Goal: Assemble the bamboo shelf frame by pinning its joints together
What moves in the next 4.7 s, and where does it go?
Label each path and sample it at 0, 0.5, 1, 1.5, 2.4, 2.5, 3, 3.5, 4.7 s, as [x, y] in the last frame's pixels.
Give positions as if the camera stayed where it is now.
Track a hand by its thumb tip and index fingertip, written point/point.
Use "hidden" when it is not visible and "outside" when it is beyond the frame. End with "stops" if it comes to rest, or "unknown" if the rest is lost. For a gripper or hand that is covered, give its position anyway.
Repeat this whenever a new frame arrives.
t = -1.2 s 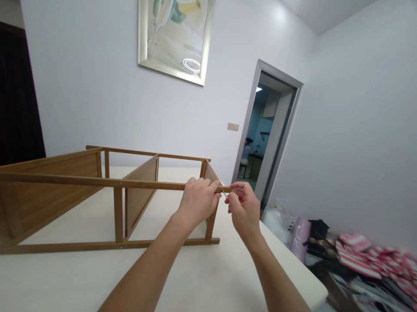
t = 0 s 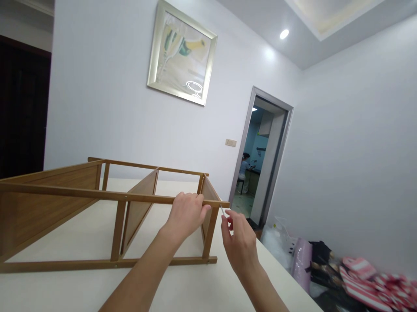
right hand: [226, 219]/[225, 212] [224, 218]/[222, 210] [227, 221]/[221, 213] [224, 210]/[225, 217] [225, 207]/[226, 219] [227, 207]/[228, 220] [224, 215]/[226, 217] [226, 216]/[224, 211] [220, 219]/[222, 221]

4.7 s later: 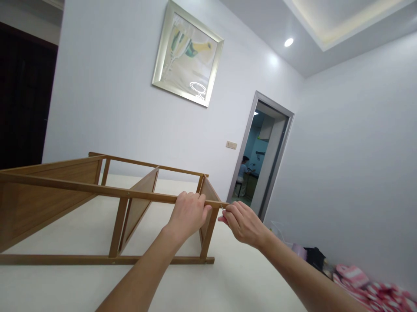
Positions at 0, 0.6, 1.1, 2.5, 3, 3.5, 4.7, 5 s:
small metal hex key: [223, 209] [224, 209] [224, 210] [234, 209] [241, 209] [237, 207] stops
left hand: [209, 203]/[203, 207] [208, 204]/[203, 207] [209, 203]/[203, 208] [218, 204]/[212, 206] stops
right hand: [221, 220]/[222, 222] [222, 215]/[222, 218] [223, 215]/[222, 214] [236, 215]/[235, 214] [241, 207]/[240, 205] [238, 211]/[237, 205] stops

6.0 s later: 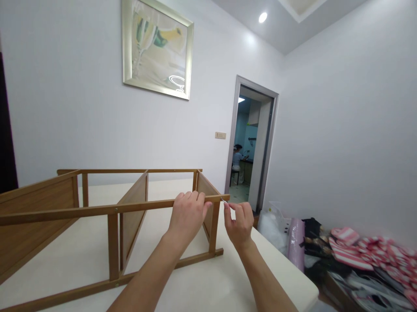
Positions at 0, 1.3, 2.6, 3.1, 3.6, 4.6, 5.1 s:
small metal hex key: [225, 203] [223, 202] [226, 246] [219, 239] [219, 252] [218, 235] [217, 236]
left hand: [208, 201]/[202, 203] [208, 201]/[202, 203] [205, 251]/[203, 249] [203, 245]/[201, 250] [200, 247]/[202, 249] [212, 261]/[211, 258] [197, 242]/[203, 242]
right hand: [227, 205]/[228, 208] [223, 203]/[221, 212] [228, 239]/[225, 235] [221, 237]/[222, 242] [221, 255]/[222, 259] [220, 232]/[223, 236] [221, 231]/[223, 236]

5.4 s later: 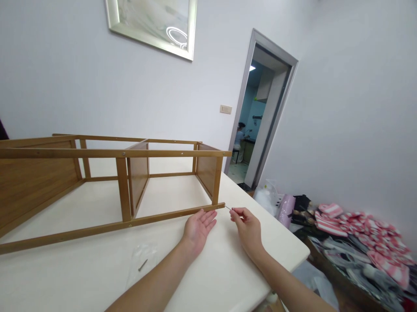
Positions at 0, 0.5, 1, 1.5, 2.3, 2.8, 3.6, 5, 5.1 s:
small metal hex key: [228, 208] [222, 215] stops
left hand: [204, 210]/[208, 208] [208, 217]/[207, 210] [208, 220]/[209, 210] [208, 218]/[209, 209] [208, 219]/[209, 210] [208, 219]/[209, 211] [204, 208]/[207, 208] [200, 203]/[208, 207] [200, 203]/[208, 207]
right hand: [231, 209]/[232, 211] [224, 219]/[222, 223] [226, 216]/[226, 219] [225, 217]/[225, 220] [227, 217]/[224, 222] [225, 220]/[222, 221] [224, 219]/[223, 220] [227, 212]/[225, 222] [226, 213]/[224, 221]

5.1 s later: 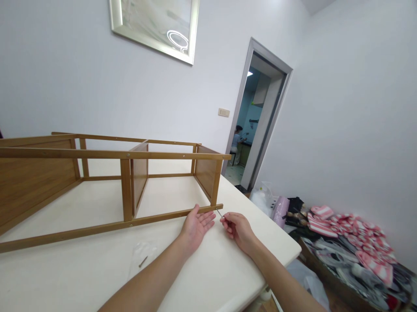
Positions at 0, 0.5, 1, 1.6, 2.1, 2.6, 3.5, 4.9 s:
right hand: [223, 214]/[221, 221] [224, 216]/[227, 220] [223, 218]/[226, 224] [221, 216]/[224, 227] [224, 224]/[220, 222] [221, 222]/[221, 223] [224, 214]/[222, 219] [223, 217]/[224, 224]

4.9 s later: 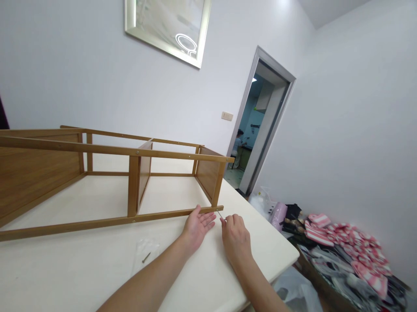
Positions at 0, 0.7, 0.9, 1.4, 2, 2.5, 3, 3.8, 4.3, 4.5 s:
right hand: [224, 218]/[225, 226] [224, 218]/[224, 227] [224, 218]/[224, 227] [225, 219]/[224, 225] [227, 221]/[224, 227] [227, 220]/[225, 228] [231, 217]/[229, 220] [225, 213]/[222, 212] [222, 214]/[218, 209] [224, 213]/[221, 211]

